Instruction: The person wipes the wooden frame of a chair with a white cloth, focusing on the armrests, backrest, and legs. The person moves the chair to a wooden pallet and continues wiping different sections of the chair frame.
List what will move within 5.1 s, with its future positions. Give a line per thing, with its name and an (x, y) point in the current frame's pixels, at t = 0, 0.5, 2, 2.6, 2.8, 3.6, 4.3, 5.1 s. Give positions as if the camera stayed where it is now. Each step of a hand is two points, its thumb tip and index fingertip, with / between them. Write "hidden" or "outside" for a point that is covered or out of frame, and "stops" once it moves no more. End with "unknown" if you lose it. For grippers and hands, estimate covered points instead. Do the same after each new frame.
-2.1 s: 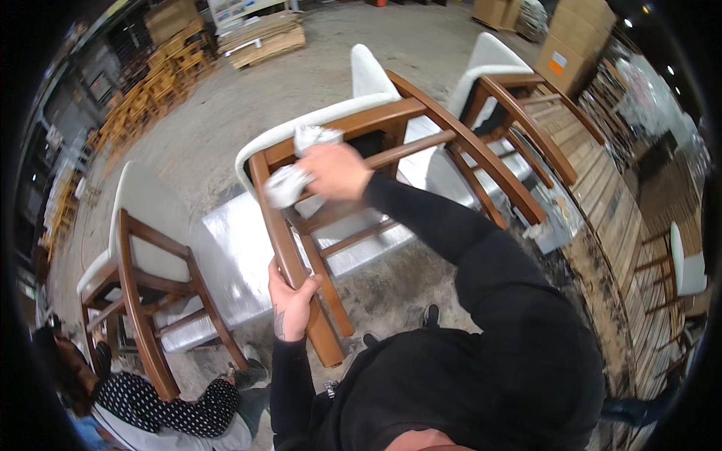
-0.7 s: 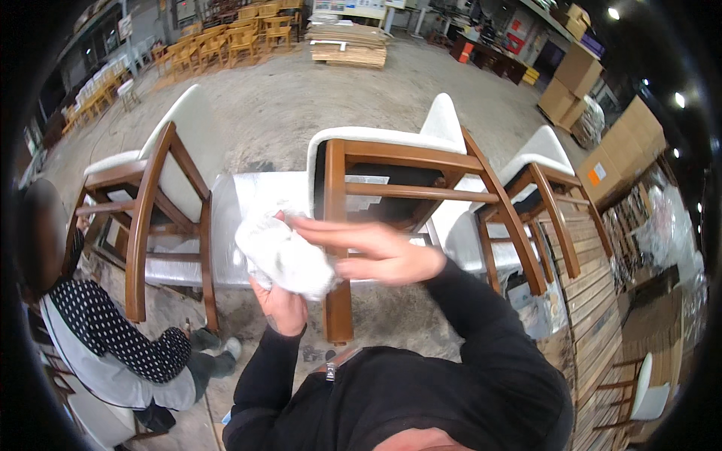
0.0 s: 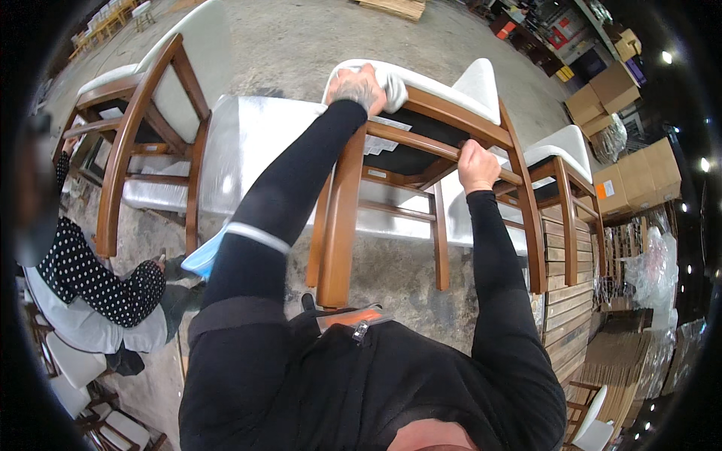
white cloth: (384, 90) (341, 275) (318, 171) (341, 132) (324, 166) (313, 184) (336, 277) (333, 162)
left hand: (379, 86)/(364, 70) (335, 286)/(356, 237) (328, 161)/(319, 162) (351, 139)/(338, 135) (333, 181)/(325, 178) (331, 188)/(320, 173) (330, 282)/(330, 277) (331, 232)/(308, 184)
right hand: (467, 142)/(466, 151) (465, 140)/(464, 148) (478, 143)/(473, 154) (478, 141)/(474, 147) (476, 143)/(472, 148) (463, 140)/(462, 152) (450, 146)/(453, 134) (315, 172)/(297, 168)

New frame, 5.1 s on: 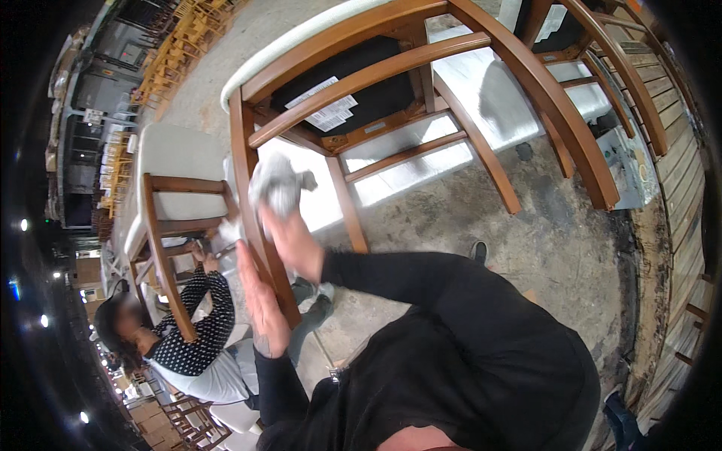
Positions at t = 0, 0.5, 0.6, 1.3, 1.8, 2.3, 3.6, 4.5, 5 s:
white cloth: (278, 186) (400, 154) (355, 163) (472, 157) (333, 178) (360, 156) (361, 142) (412, 119) (385, 191)
left hand: (256, 283)/(241, 241) (290, 300)/(246, 257) (290, 290)/(241, 259) (289, 304)/(245, 275) (287, 304)/(247, 275) (291, 306)/(247, 278) (296, 305)/(248, 276) (295, 294)/(256, 263) (396, 238)/(369, 212)
right hand: (258, 215)/(257, 213) (380, 176)/(390, 159) (338, 190)/(341, 173) (463, 177)/(466, 158) (345, 197)/(333, 191) (368, 151)/(367, 143) (363, 150)/(359, 140) (412, 124)/(411, 117) (389, 176)/(381, 176)

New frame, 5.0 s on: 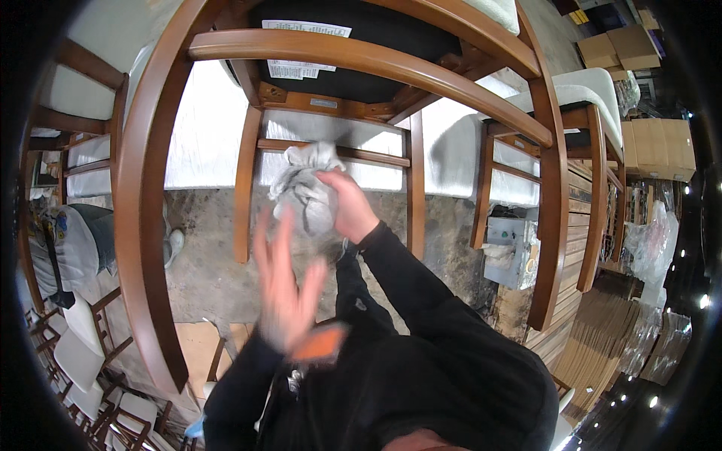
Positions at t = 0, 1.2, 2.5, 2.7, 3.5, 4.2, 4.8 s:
white cloth: (307, 189) (373, 101) (353, 122) (287, 123) (410, 90) (451, 57) (448, 62)
left hand: (315, 269)/(294, 223) (397, 116)/(395, 104) (364, 127)/(343, 119) (313, 132)/(301, 122) (435, 94)/(418, 78) (459, 76)/(427, 39) (452, 59)/(423, 27)
right hand: (323, 175)/(309, 167) (548, 196)/(579, 141) (549, 202)/(576, 145) (549, 200)/(576, 145) (546, 202)/(571, 146) (546, 210)/(568, 147) (544, 211)/(568, 145)

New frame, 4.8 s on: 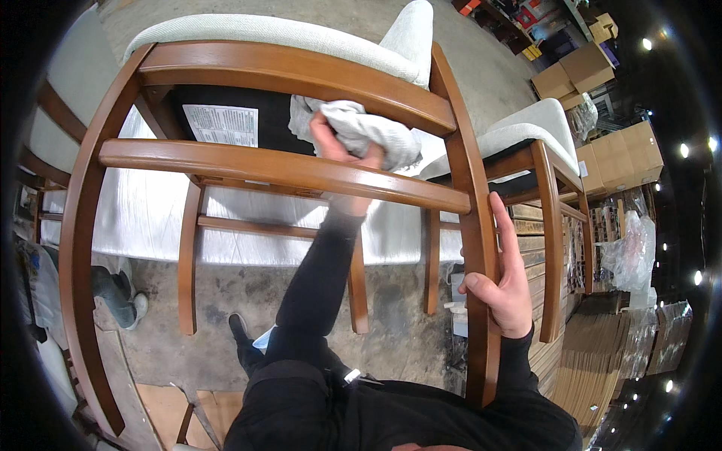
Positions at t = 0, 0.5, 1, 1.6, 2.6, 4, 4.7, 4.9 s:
white cloth: (355, 131) (304, 121) (358, 123) (295, 114) (229, 95) (216, 196) (251, 226) (241, 228)
left hand: (360, 126)/(326, 97) (274, 115)/(265, 92) (341, 116)/(338, 103) (243, 108)/(250, 90) (183, 101)/(201, 80) (218, 207)/(213, 203) (268, 219)/(262, 186) (262, 267)/(249, 235)
right hand: (474, 278)/(499, 197) (474, 277)/(495, 195) (473, 274)/(493, 195) (472, 277)/(492, 194) (471, 274)/(490, 193) (462, 291)/(488, 204) (446, 271)/(483, 193) (471, 319)/(482, 253)

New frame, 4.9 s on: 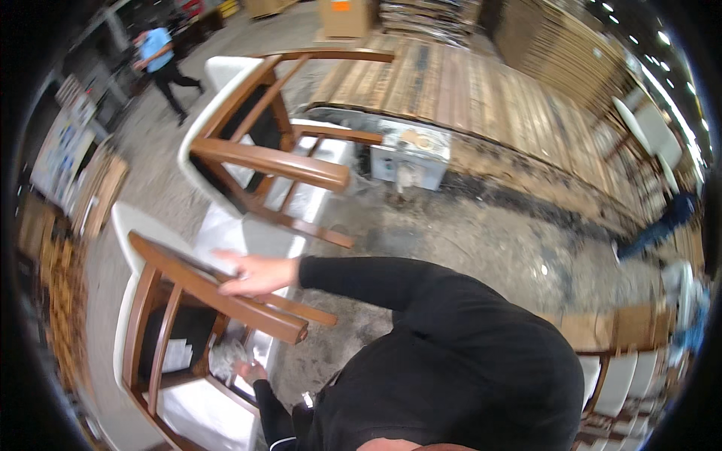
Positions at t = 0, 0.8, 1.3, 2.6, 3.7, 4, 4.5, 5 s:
wooden chair with white upholstery: (257, 135) (257, 135) (250, 133) (455, 8) (451, 39) stops
left hand: (255, 356)/(235, 355) (199, 174)/(209, 189) (171, 154)/(186, 159) outside (419, 85)/(420, 90) (425, 255)/(432, 260) (405, 303)/(414, 298) (324, 431)/(339, 422)
right hand: (228, 293)/(216, 254) (320, 32)/(321, 33) (256, 68)/(264, 76) (488, 14)/(485, 17) (477, 80)/(485, 80) (445, 166)/(441, 167) (374, 205)/(370, 205) (287, 281)/(285, 279)

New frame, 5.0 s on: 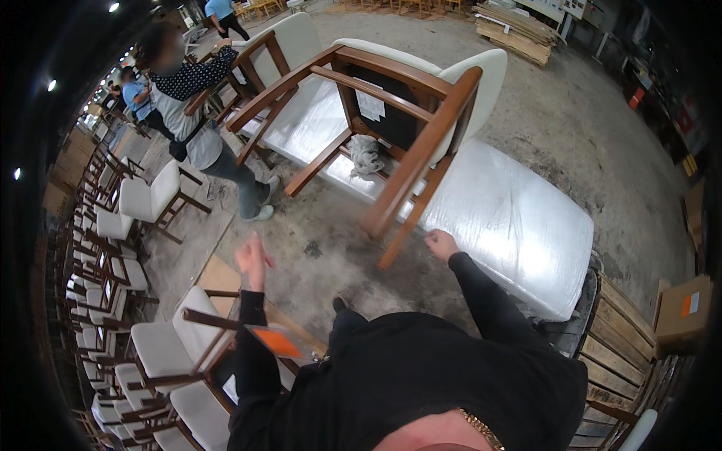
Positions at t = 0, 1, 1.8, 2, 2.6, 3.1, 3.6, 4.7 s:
white cloth: (364, 154) (339, 155) (466, 102) (404, 81) (249, 133) (248, 151) (245, 115) (452, 83)
left hand: (257, 232)/(263, 249) (267, 124)/(268, 113) (269, 126)/(279, 108) (271, 126)/(278, 108) (249, 104)/(268, 108) (235, 124)/(226, 99) (218, 110)/(222, 87) (258, 96)/(266, 93)
right hand: (425, 240)/(428, 237) (339, 162)/(343, 158) (470, 105)/(485, 103) (406, 81)/(420, 75) (268, 125)/(262, 113) (247, 137)/(258, 133) (252, 101)/(264, 94) (408, 86)/(429, 103)

